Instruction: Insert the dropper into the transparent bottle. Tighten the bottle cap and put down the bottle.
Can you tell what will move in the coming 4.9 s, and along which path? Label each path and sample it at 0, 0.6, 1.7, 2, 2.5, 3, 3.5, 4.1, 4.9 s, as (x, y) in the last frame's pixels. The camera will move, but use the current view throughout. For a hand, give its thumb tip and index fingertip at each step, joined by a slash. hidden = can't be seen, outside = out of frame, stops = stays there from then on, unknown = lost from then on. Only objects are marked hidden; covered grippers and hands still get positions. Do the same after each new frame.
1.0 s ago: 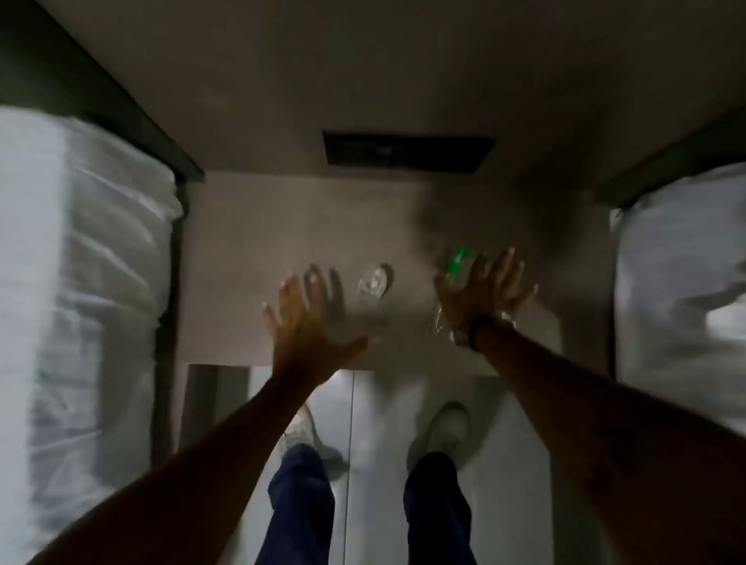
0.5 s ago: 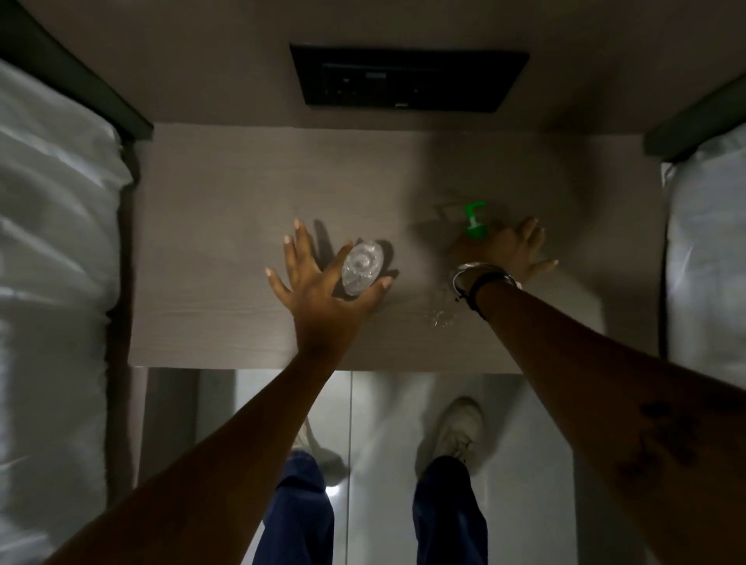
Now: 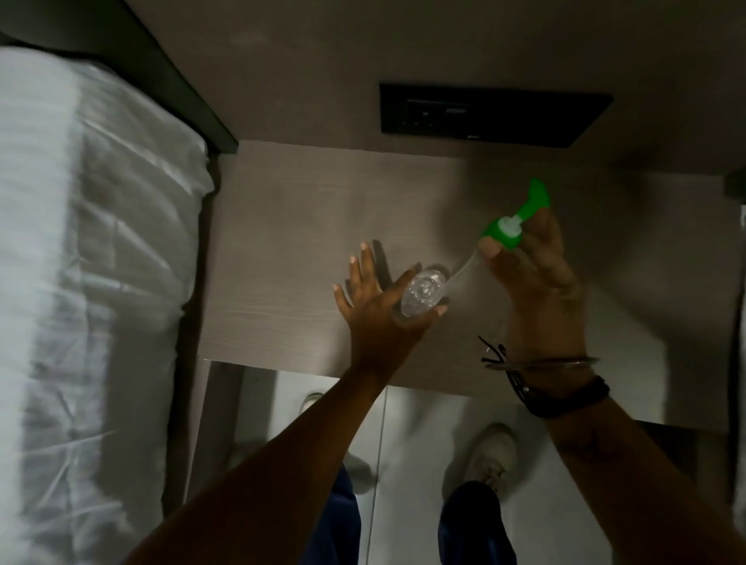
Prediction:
green pump dropper cap: (508, 227) (481, 220) (433, 277) (429, 284) (431, 289) (425, 288) (430, 286) (432, 292) (429, 298)
small transparent bottle: (423, 292) (423, 294) (410, 304) (411, 303) (413, 303) (407, 308) stops
right hand: (484, 240)/(492, 216) (452, 238)/(467, 206) (419, 302)/(431, 272) (414, 317)/(442, 255) (397, 316)/(424, 252) (411, 302)/(421, 283) (400, 308)/(430, 274) (409, 305)/(440, 246) (414, 307)/(425, 279)

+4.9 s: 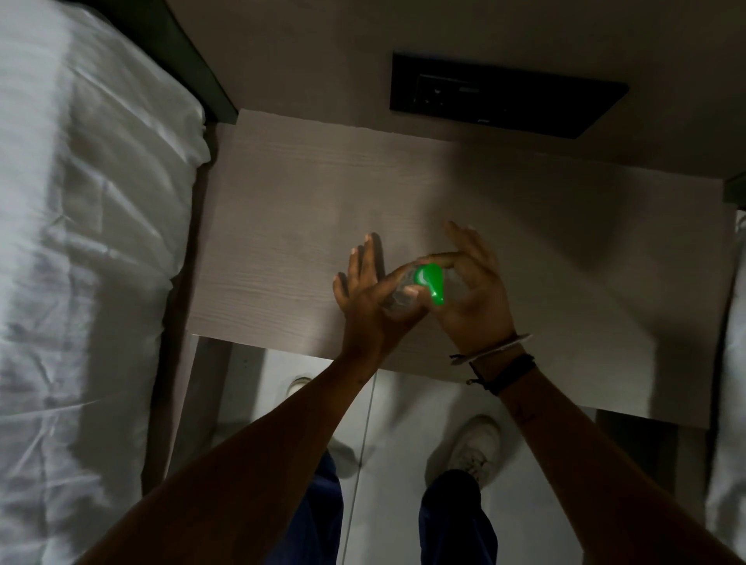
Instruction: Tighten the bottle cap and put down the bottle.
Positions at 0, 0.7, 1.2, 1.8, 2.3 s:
left hand: (433, 299)/(410, 263) (429, 295)/(408, 260) (430, 293)/(406, 262) (431, 292)/(414, 262) (421, 306)/(424, 270)
right hand: (413, 289)/(427, 262) (412, 290)/(418, 255) (408, 290)/(431, 254) (411, 283)/(425, 238) (423, 278)/(452, 278)

